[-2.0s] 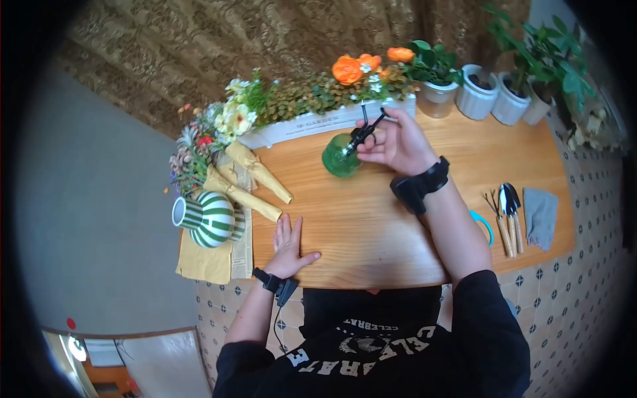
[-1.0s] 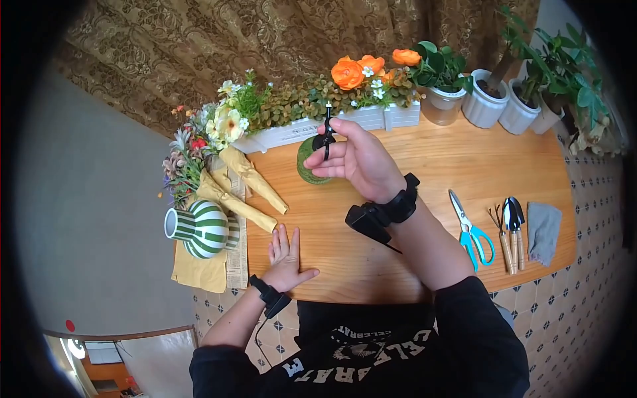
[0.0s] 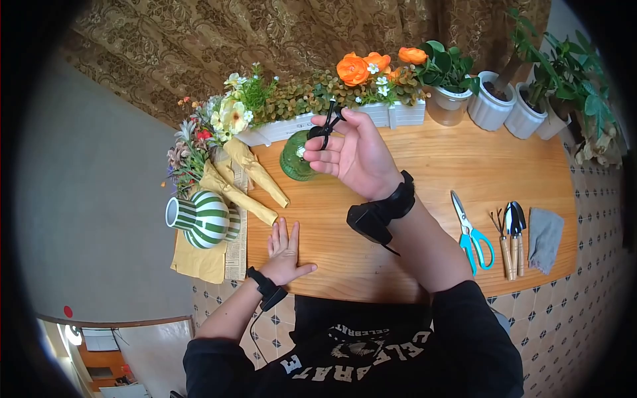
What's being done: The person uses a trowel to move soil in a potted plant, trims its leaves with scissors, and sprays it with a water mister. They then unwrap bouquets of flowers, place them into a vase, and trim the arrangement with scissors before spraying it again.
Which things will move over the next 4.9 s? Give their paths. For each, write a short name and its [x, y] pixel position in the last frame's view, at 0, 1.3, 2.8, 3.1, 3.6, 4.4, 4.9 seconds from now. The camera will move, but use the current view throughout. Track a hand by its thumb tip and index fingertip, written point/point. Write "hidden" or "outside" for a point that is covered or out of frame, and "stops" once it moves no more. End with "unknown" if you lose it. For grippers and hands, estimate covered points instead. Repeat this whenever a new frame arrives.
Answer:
green glass water mister: [303, 153] [328, 150] [328, 150] [350, 133] [345, 138] [294, 158] [224, 160]
right hand: [344, 113]/[321, 125] [345, 108]/[328, 124] [340, 111]/[330, 128] [370, 92]/[357, 106] [365, 95]/[350, 110] [299, 96]/[304, 118] [207, 88]/[226, 111]

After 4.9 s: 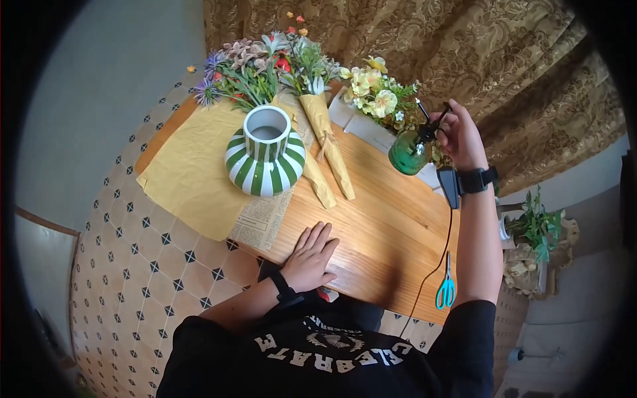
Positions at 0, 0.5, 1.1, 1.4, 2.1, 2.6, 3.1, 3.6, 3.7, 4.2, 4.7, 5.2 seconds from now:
green glass water mister: [411, 149] [423, 145] [473, 188] [481, 215] [467, 253] stops
left hand: [333, 275]/[337, 240] [332, 274]/[335, 240] [330, 275]/[336, 241] [331, 275]/[337, 241] [331, 274]/[338, 241] [330, 274]/[336, 242] [331, 273]/[341, 245] [333, 268]/[341, 242] [333, 267]/[341, 241] stops
right hand: [453, 99]/[433, 117] [460, 103]/[447, 116] [513, 162]/[502, 172] [522, 200]/[509, 207] [500, 251]/[488, 250] [501, 252]/[488, 256] [504, 300]/[493, 299] [502, 271]/[490, 274] [495, 257]/[480, 261] [465, 223]/[453, 226] [464, 227]/[452, 229] [463, 228]/[452, 230]

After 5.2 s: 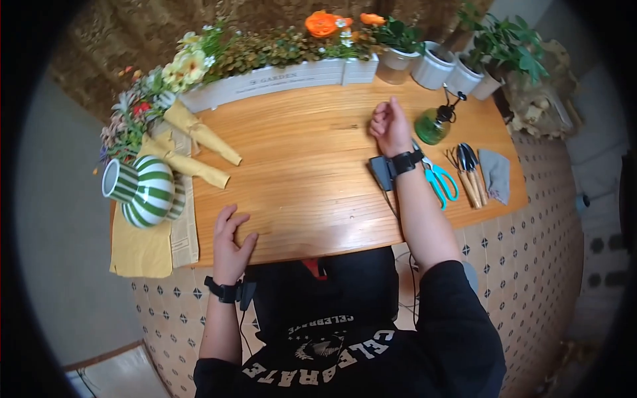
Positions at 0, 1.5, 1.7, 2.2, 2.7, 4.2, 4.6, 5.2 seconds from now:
paper-wrapped bouquet with purple and red flowers: [155, 150] [155, 150] [155, 150] [155, 150] [155, 150] [145, 143] [131, 112] [127, 80]
raffia tie string: hidden hidden hidden hidden hidden [160, 153] [129, 132] [100, 151]
left hand: [253, 235]/[246, 219] [267, 131]/[277, 134] [267, 131]/[278, 134] [266, 133]/[274, 134] [266, 132]/[275, 134] [149, 231]/[144, 223] [156, 209]/[152, 193] [129, 101]/[149, 86]
right hand: [394, 97]/[380, 110] [441, 194]/[445, 181] [438, 194]/[442, 179] [433, 195]/[442, 186] [474, 193]/[482, 179] [184, 164]/[187, 153] [169, 133]/[164, 125] [176, 157]/[167, 142]

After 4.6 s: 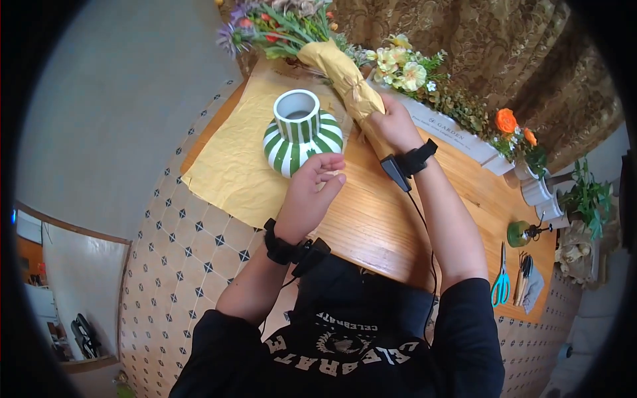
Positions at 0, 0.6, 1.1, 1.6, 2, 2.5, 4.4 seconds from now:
paper-wrapped bouquet with purple and red flowers: [326, 60] [400, 50] [431, 87] [402, 75] [407, 83] [380, 62] [418, 54]
raffia tie string: [354, 87] [432, 118] [454, 154] [465, 150] [446, 154] [464, 229] [462, 249]
left hand: [341, 177]/[340, 158] [427, 87]/[438, 90] [454, 130]/[461, 131] [432, 113]/[433, 107] [437, 125]/[436, 116] [407, 103]/[412, 98] [448, 115]/[450, 111]
right hand: [370, 115]/[363, 102] [428, 165]/[418, 143] [457, 167]/[464, 171] [497, 171]/[496, 179] [439, 172]/[444, 168] [474, 228]/[477, 227] unknown

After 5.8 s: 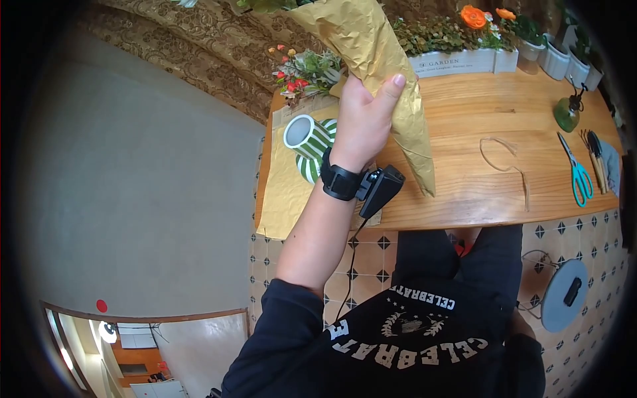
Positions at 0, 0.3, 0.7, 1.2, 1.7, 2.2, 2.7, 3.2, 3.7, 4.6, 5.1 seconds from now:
paper-wrapped bouquet with purple and red flowers: [356, 35] [365, 36] [359, 37] [368, 62] [273, 126] [350, 82] [280, 133] [227, 268] [259, 252] [272, 240] [275, 237]
raffia tie string: [508, 164] [508, 164] [508, 164] [508, 164] [441, 140] [414, 156] [389, 170] stops
green and white striped vase: [315, 145] [315, 145] [315, 145] [315, 145] [315, 145] [315, 145] [315, 145] [332, 153] [392, 79] [487, 77] [513, 92]
bunch of small wooden-handled garden tools: [597, 161] [597, 161] [597, 161] [597, 161] [597, 161] [597, 161] [597, 161] [597, 161] hidden hidden [616, 190]
left hand: [401, 75]/[402, 67] [407, 78]/[408, 69] [400, 75]/[400, 65] [406, 89]/[410, 87] [318, 140]/[324, 127] [397, 109]/[392, 97] [333, 147]/[316, 122] [263, 261]/[246, 248] [300, 248]/[278, 233] [315, 240]/[297, 222] [312, 241]/[304, 219]

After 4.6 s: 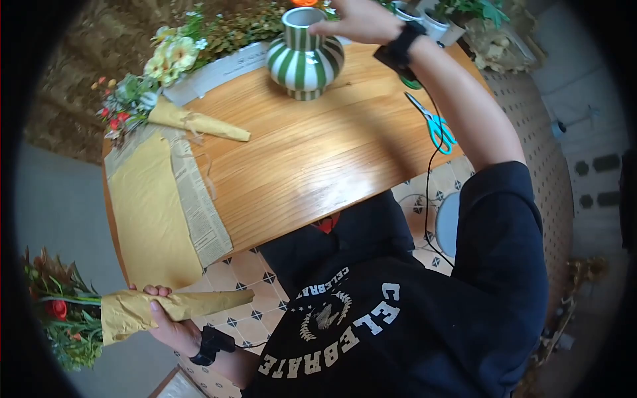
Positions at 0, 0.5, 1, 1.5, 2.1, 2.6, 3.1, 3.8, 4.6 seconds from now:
paper-wrapped bouquet with purple and red flowers: [124, 313] [126, 308] [127, 309] [126, 308] [124, 307] [118, 308] [158, 338] [161, 290] [118, 198]
green and white striped vase: [305, 60] [335, 71] stops
bunch of small wooden-handled garden tools: hidden [504, 144] [513, 136] [511, 132] [508, 122] [490, 114] stops
left hand: [156, 301]/[137, 285] [155, 302]/[141, 281] [156, 303]/[142, 281] [154, 302]/[142, 280] [151, 300]/[139, 280] [152, 300]/[135, 280] [215, 334]/[191, 305] [206, 298]/[202, 264] [146, 215]/[152, 196]
right hand: [311, 32]/[324, 4] [515, 170]/[518, 165] [520, 162]/[526, 158] [517, 156]/[525, 155] [512, 136]/[525, 140] [470, 139]/[476, 123] [283, 342]/[269, 316] [355, 266]/[344, 235] [206, 224]/[179, 201]

